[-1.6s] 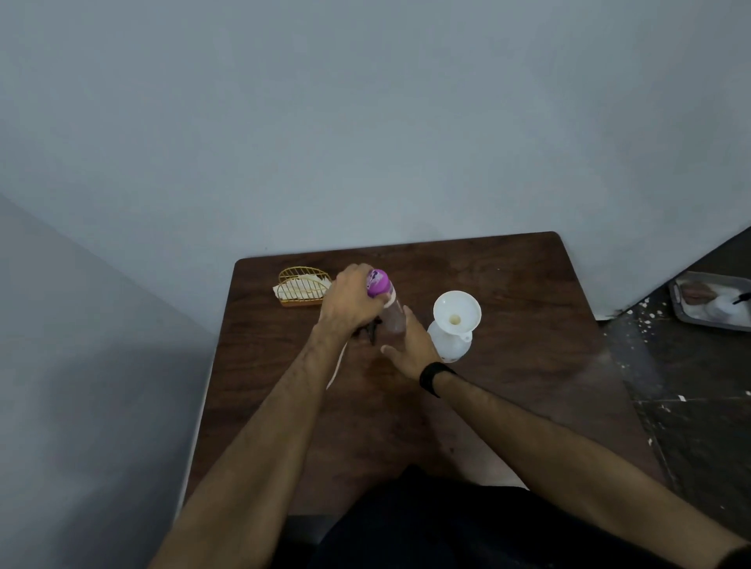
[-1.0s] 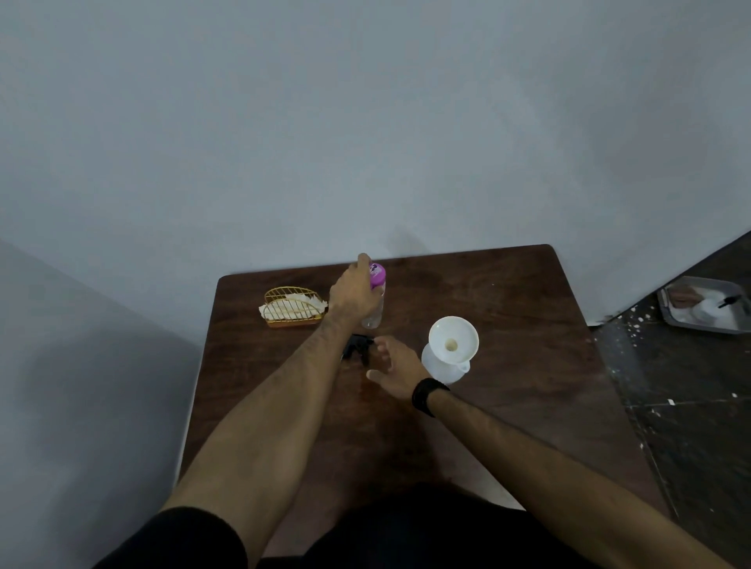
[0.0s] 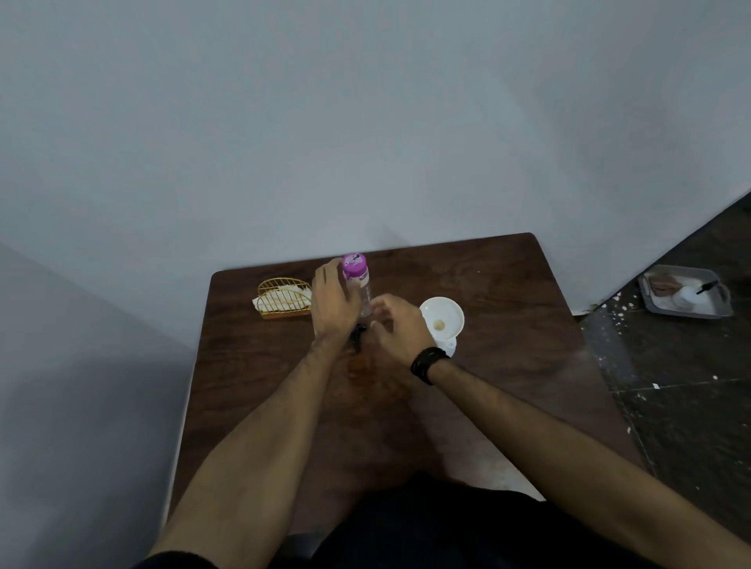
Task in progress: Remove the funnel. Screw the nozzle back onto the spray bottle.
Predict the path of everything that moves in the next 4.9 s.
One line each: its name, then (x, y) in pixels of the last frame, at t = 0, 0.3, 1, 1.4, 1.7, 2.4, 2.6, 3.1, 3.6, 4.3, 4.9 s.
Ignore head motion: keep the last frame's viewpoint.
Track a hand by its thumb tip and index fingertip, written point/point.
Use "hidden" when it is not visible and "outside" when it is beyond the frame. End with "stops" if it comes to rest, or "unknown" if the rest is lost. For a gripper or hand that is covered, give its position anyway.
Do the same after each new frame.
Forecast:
white plastic funnel: (441, 319) (446, 309) (457, 286) (488, 296) (483, 297) (475, 280) (475, 293) (480, 297) stops
black spray nozzle with tube: (357, 334) (357, 334) (357, 334) (357, 334) (357, 334) (357, 334) (357, 334) (357, 334) (347, 333) (341, 317) (338, 255)
left hand: (355, 278)/(340, 264) (376, 314)/(366, 298) (442, 347)/(431, 319) (442, 343)/(437, 327) (441, 331)/(436, 318) (438, 316)/(430, 304) (437, 317)/(429, 304) (416, 312)/(406, 313) (345, 333)/(327, 330) (338, 323)/(327, 325) (341, 279)/(337, 276)
right hand: (376, 324)/(371, 310) (400, 310)/(416, 283) (442, 280)/(463, 265) (500, 276)/(485, 290) (479, 288)/(476, 292) (461, 286)/(482, 271) (461, 298)/(486, 283) (452, 281)/(451, 281) (414, 330)/(417, 317) (382, 344)/(390, 324) (378, 337)/(375, 338)

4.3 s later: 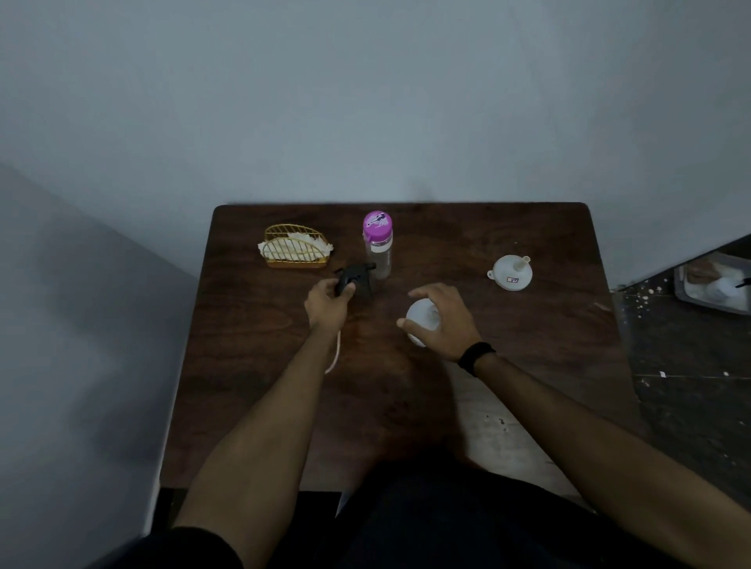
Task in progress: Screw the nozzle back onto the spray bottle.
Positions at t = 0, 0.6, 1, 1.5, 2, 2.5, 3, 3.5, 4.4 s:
black spray nozzle with tube: (354, 277) (361, 210) (432, 176) (437, 212) (423, 273) (428, 288) (439, 294) (443, 304) (449, 313)
white spray bottle: (421, 321) (421, 321) (421, 321) (421, 321) (421, 321) (416, 326) (417, 328) (410, 327) (404, 330)
left hand: (351, 285)/(338, 285) (363, 243)/(358, 238) (429, 216)/(432, 208) (434, 249)/(434, 237) (438, 302)/(428, 292) (445, 317)/(430, 307) (436, 319)/(433, 308) (444, 320)/(437, 316) (462, 309)/(440, 318)
right hand: (400, 322)/(412, 298) (398, 315)/(393, 315) (454, 287)/(449, 282) (449, 305)/(444, 302) (431, 316)/(433, 305) (425, 325)/(424, 314) (431, 320)/(433, 305) (426, 324)/(431, 314) (427, 331)/(432, 309)

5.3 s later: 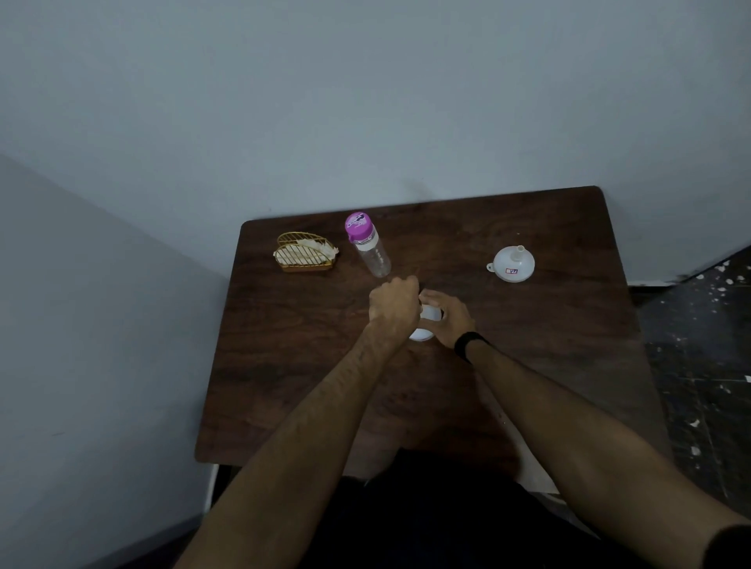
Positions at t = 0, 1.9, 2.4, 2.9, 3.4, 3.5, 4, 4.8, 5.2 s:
white spray bottle: (424, 324) hidden (419, 311) (418, 311) (419, 315) (416, 319) (398, 321) (369, 322) (390, 362)

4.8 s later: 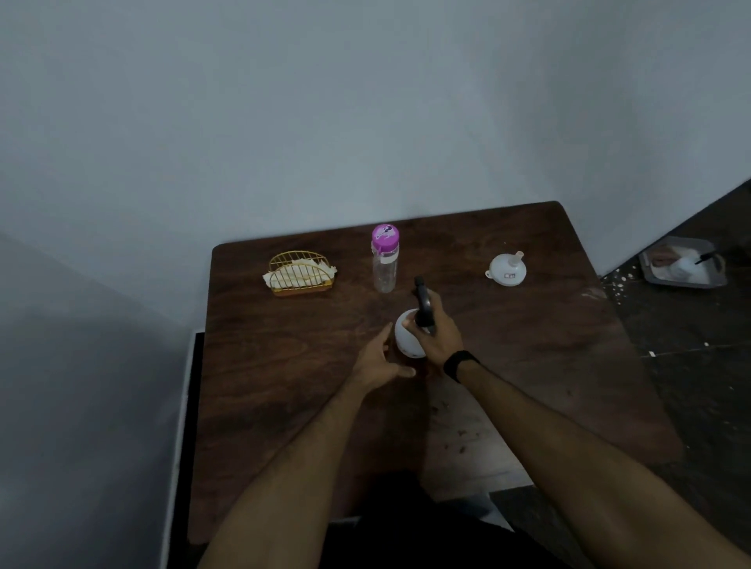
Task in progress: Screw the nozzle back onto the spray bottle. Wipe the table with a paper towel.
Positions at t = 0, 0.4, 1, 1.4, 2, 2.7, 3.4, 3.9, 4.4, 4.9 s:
black spray nozzle with tube: (422, 304) (424, 319) (449, 354) (479, 380) (514, 366) (507, 344) (313, 322) (273, 343) (251, 366) (251, 366)
white spray bottle: (412, 334) (434, 372) (469, 413) (503, 432) (536, 426) (513, 407) (333, 358) (293, 368) (279, 377) (279, 377)
left hand: (414, 374)/(393, 326) (444, 415)/(414, 370) (498, 423)/(455, 397) (531, 444)/(503, 431) (562, 434)/(545, 424) (547, 417)/(499, 391) (358, 370)/(316, 356) (321, 370)/(270, 361) (356, 388)/(336, 381) (346, 341)/(316, 324)
right hand: (405, 320)/(420, 288) (406, 335)/(420, 303) (426, 366)/(437, 370) (455, 392)/(455, 391) (488, 379)/(492, 382) (476, 361)/(475, 356) (362, 373)/(357, 345) (352, 375)/(354, 349) (349, 359)/(352, 338) (322, 292)/(324, 276)

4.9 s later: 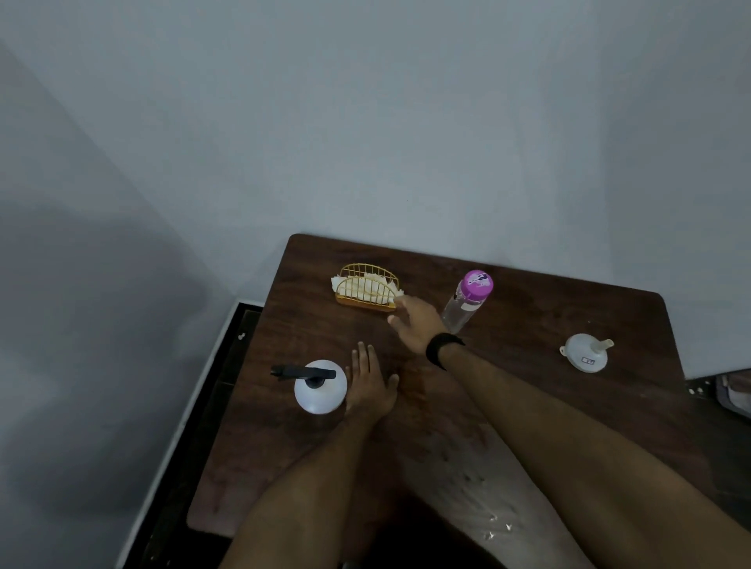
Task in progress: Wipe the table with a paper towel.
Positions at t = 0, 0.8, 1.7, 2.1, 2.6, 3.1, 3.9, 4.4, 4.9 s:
white paper towel: hidden (377, 281) (384, 271) (394, 295) (447, 390) (503, 435) (472, 424) (458, 426) (488, 384)
left hand: (396, 372)/(369, 343) (388, 340)/(364, 329) (381, 324)/(366, 325) (365, 295)/(388, 303) (427, 367)/(436, 386) (491, 438)/(477, 440) (432, 404)/(414, 375) stops
right hand: (390, 317)/(395, 299) (379, 277)/(387, 282) (397, 264)/(392, 268) (414, 280)/(414, 284) (463, 378)/(462, 379) (525, 428)/(530, 413) (480, 446)/(459, 414) (471, 425)/(457, 415) (474, 399)/(478, 385)

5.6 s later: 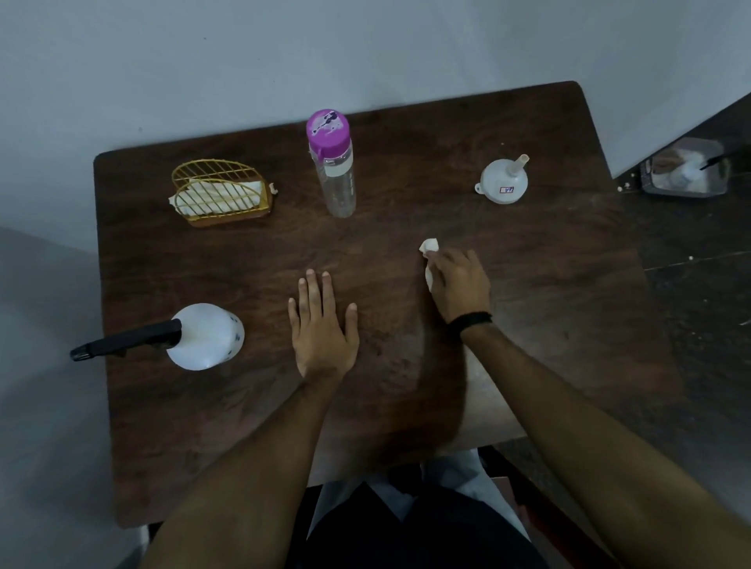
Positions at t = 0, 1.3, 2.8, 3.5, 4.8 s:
white paper towel: (431, 258) (440, 287) (369, 273) (336, 245) (372, 321)
left hand: (348, 305)/(320, 277) (347, 306)/(319, 277) (328, 293)/(310, 264) stops
right hand: (434, 266)/(431, 257) (437, 275)/(440, 275) (383, 280)/(371, 274) (350, 253)/(338, 247) (388, 328)/(369, 323)

